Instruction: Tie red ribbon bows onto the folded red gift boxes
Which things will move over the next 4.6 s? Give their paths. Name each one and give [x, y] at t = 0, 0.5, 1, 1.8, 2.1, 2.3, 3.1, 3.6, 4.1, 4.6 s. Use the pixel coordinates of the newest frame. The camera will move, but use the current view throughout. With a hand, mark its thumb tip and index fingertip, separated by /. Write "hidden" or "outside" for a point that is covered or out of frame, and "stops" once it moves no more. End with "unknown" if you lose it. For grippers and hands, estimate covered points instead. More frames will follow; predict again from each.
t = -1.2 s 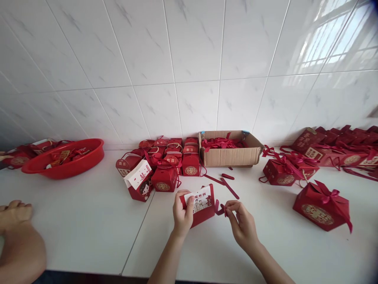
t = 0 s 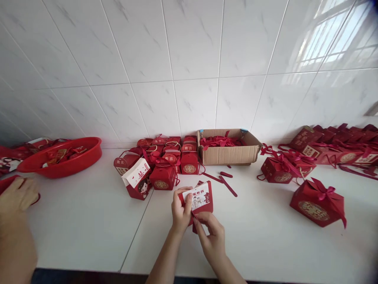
red gift box with white printed flap: [198, 201] [196, 204] [197, 205] [190, 185] [192, 173] [190, 170] [197, 170] [208, 176] [209, 177] [205, 176]
red ribbon strip: [194, 222] [202, 198] [202, 195] [198, 182] [221, 176] [218, 174] [220, 178] [238, 176] [237, 183] [232, 185]
left hand: [189, 194]/[188, 192] [189, 195]/[187, 193] [189, 195]/[187, 193] [197, 185]/[185, 184] [196, 185]/[184, 184] [191, 181]/[183, 184] [201, 183]/[191, 181] [214, 188]/[205, 187] stops
right hand: [198, 220]/[194, 219] [202, 195]/[196, 196] [201, 192]/[197, 192] [199, 182]/[200, 182] [217, 186]/[221, 174] [210, 191]/[214, 185] [233, 178]/[234, 177] [248, 172]/[283, 168] [233, 175]/[228, 169] [222, 180]/[218, 177]

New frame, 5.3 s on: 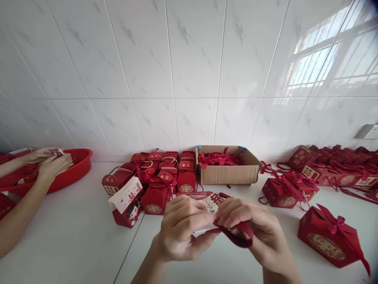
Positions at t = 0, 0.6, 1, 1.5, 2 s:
red ribbon strip: [241, 237] [240, 232] [239, 235] [235, 239] [232, 229]
left hand: [219, 229]/[217, 221] [222, 223]/[215, 210] [223, 224]/[222, 216] [218, 221]/[213, 222] [208, 213]/[210, 221]
right hand: [240, 233]/[227, 233] [237, 227]/[228, 228] [236, 230]/[227, 233] [230, 236]/[223, 235] [234, 239]/[231, 219]

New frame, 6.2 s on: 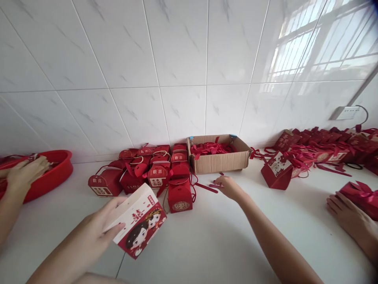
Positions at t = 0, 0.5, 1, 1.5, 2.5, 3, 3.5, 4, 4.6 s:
red gift box with cartoon couple: [138, 222] [199, 213] [206, 216] stops
red ribbon strip: [222, 175] [215, 178] [212, 188] [212, 198] [210, 210] [211, 214] [211, 219] [213, 215] [217, 223]
left hand: [126, 221]/[132, 202] [186, 212]/[194, 203] [209, 198]/[211, 190] [208, 197]/[205, 203] [206, 203]/[202, 215] [207, 208]/[203, 221] [209, 211]/[204, 225] [208, 217]/[206, 222] [215, 215]/[207, 225]
right hand: [220, 188]/[216, 187] [209, 176]/[209, 176] [215, 191]/[210, 192] [213, 209]/[209, 193] [211, 214]/[208, 215] [211, 219]/[209, 219] [214, 222]/[210, 224] [215, 220]/[214, 223] [219, 226]/[216, 227]

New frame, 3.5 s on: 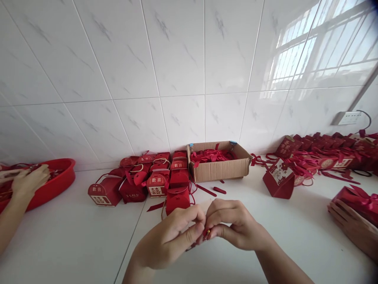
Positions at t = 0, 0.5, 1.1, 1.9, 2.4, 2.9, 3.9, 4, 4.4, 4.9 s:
red gift box with cartoon couple: [198, 233] [198, 233] [198, 233] [198, 233] [198, 233] [198, 233] [201, 227] [201, 227] [200, 215] [211, 211]
red ribbon strip: [206, 233] [209, 228] [212, 237] [207, 211] [207, 212] [206, 221] [217, 213] [217, 213] [221, 211] [211, 210]
left hand: [204, 223]/[200, 239] [205, 230]/[202, 235] [211, 228]/[203, 239] [208, 207]/[203, 220] [206, 206]/[204, 222] [209, 207]/[205, 224] [191, 228]/[187, 221] [186, 228]/[185, 223] [189, 192]/[185, 175] [195, 191]/[197, 190]
right hand: [209, 236]/[205, 237] [211, 233]/[210, 236] [215, 241]/[211, 242] [208, 215]/[210, 211] [214, 216]/[205, 216] [216, 220]/[206, 227] [224, 213]/[219, 218] [225, 212]/[221, 219] [224, 207]/[225, 210] [213, 200]/[213, 203]

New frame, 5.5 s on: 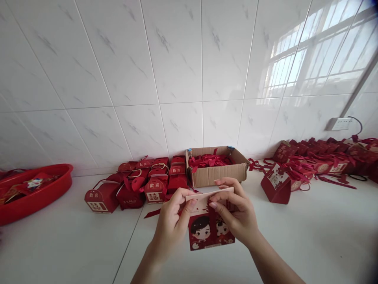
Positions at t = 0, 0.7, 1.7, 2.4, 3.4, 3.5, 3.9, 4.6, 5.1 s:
red gift box with cartoon couple: [211, 219] [213, 211] [201, 220] [209, 223] [197, 216] [197, 216] [202, 212] [208, 208] [208, 204]
red ribbon strip: [212, 215] [211, 204] [189, 225] [193, 222] [198, 225] [199, 226] [200, 231] [208, 243] [204, 241]
left hand: [196, 199]/[197, 201] [210, 209]/[195, 186] [184, 219]/[196, 208] [198, 216]/[208, 211] [200, 218]/[203, 217] [200, 218]/[202, 216] [204, 225]/[206, 229] [200, 234]/[211, 235] [199, 224]/[210, 228]
right hand: [213, 201]/[211, 204] [215, 204]/[224, 204] [206, 226]/[211, 225] [207, 227]/[213, 225] [208, 225]/[210, 224] [208, 226]/[210, 225] [211, 225]/[211, 228] [218, 224]/[215, 234] [221, 222]/[218, 235]

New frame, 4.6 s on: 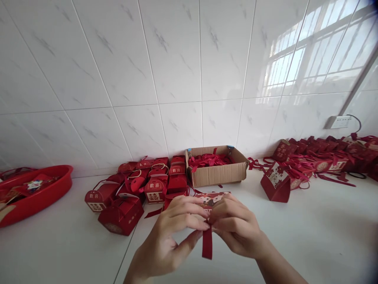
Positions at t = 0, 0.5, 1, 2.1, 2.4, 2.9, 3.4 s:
red gift box with cartoon couple: [208, 207] [207, 203] [204, 206] [207, 234] [208, 229] [209, 224] [235, 204]
red ribbon strip: [207, 241] [204, 239] [202, 230] [185, 210] [187, 209] [191, 207] [242, 175]
left hand: [199, 233]/[211, 234] [199, 223]/[210, 227] [199, 220]/[196, 200] [198, 206]/[196, 207] [201, 207]/[197, 209] [203, 205]/[198, 208] [173, 216]/[169, 196]
right hand: [218, 223]/[215, 233] [221, 221]/[217, 234] [215, 220]/[222, 228] [199, 219]/[201, 206] [200, 217]/[205, 209] [203, 216]/[215, 214] [238, 183]/[245, 178]

